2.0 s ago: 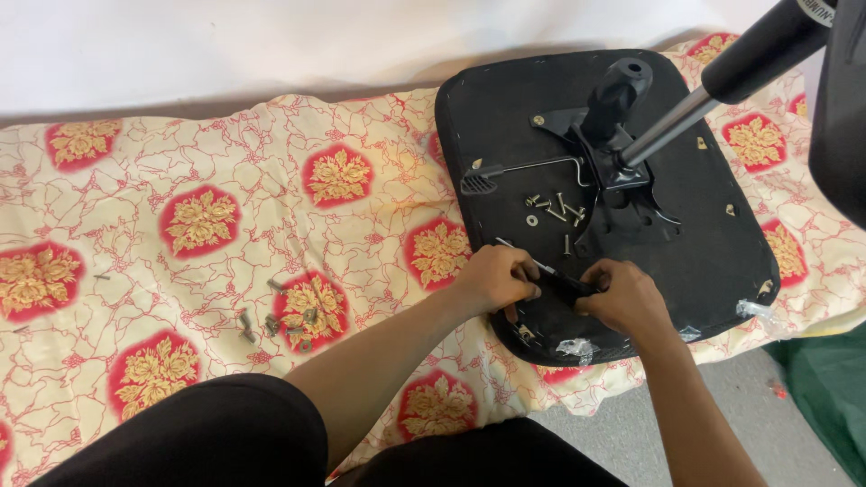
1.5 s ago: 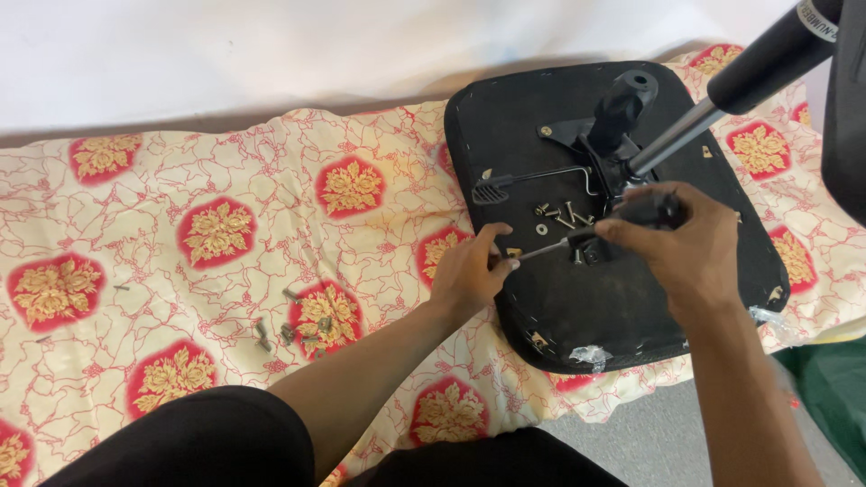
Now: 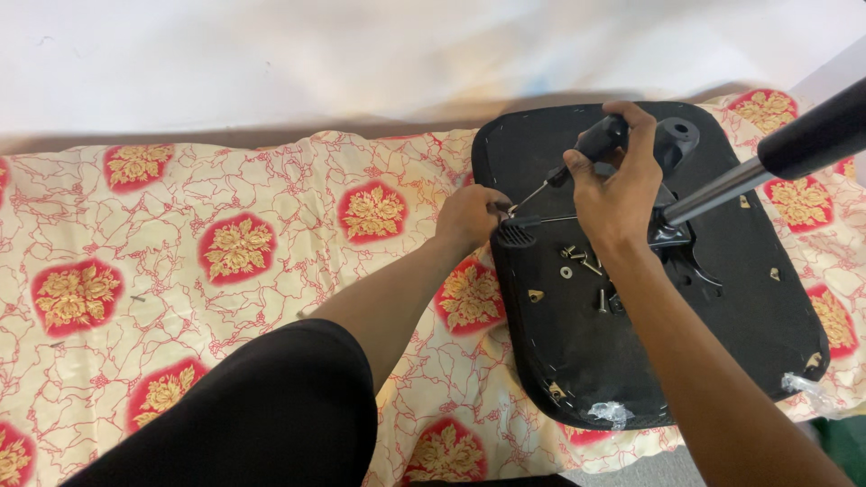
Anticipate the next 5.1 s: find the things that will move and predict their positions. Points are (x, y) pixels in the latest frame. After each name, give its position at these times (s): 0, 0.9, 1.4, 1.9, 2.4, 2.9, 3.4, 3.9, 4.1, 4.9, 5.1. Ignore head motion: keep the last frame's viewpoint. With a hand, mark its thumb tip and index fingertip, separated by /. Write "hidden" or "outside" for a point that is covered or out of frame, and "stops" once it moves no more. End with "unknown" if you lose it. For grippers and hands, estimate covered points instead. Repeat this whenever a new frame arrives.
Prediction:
black-handled screwdriver: (566, 172) (554, 168) (552, 170) (545, 166) (544, 172) (553, 168) (544, 157) (545, 167) (549, 165) (528, 170) (527, 172)
right hand: (569, 153)/(606, 110) (555, 101)/(576, 106) (550, 135)/(565, 133) (544, 138)/(549, 130) (569, 171)/(557, 165) (540, 174)/(536, 127) (537, 136)/(562, 105) (532, 139)/(546, 129) (543, 129)/(562, 124) (547, 160)/(532, 171) (562, 179)/(556, 181)

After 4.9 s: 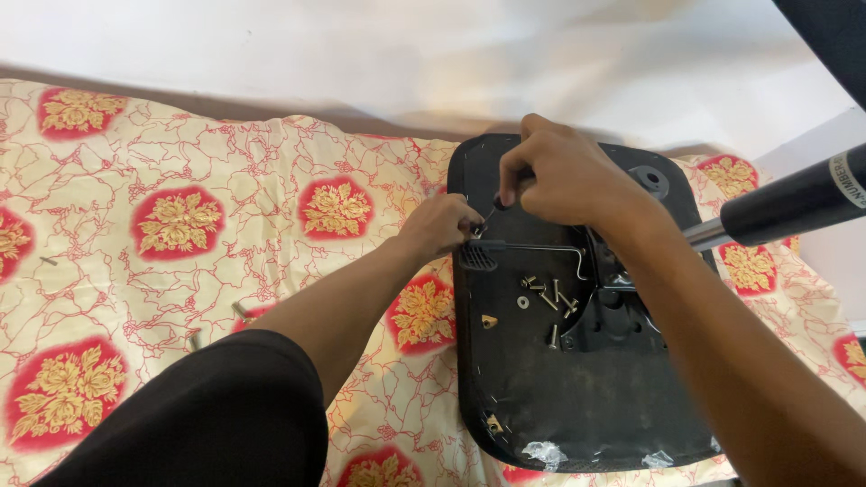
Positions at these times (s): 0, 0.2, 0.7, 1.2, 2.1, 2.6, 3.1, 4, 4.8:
black-handled screwdriver: (505, 199) (504, 201) (515, 197) stops
right hand: (525, 193)/(509, 201) (537, 214)/(531, 216) (513, 179)/(535, 146) (525, 168)/(542, 155) (535, 185)/(528, 162) (547, 182)/(545, 148) (537, 173)/(551, 130) (529, 176)/(543, 152) (516, 163)/(542, 148)

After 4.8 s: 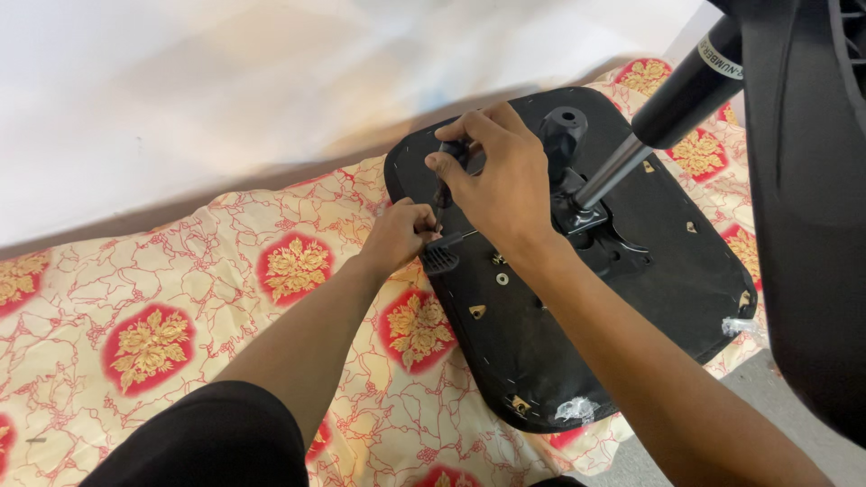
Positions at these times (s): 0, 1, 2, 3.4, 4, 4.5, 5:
right hand: (430, 160)/(446, 135) (427, 159)/(443, 136) (446, 155)/(457, 133) (426, 172)/(453, 139) (453, 165)/(453, 129) (439, 158)/(451, 129) (435, 150)/(452, 131)

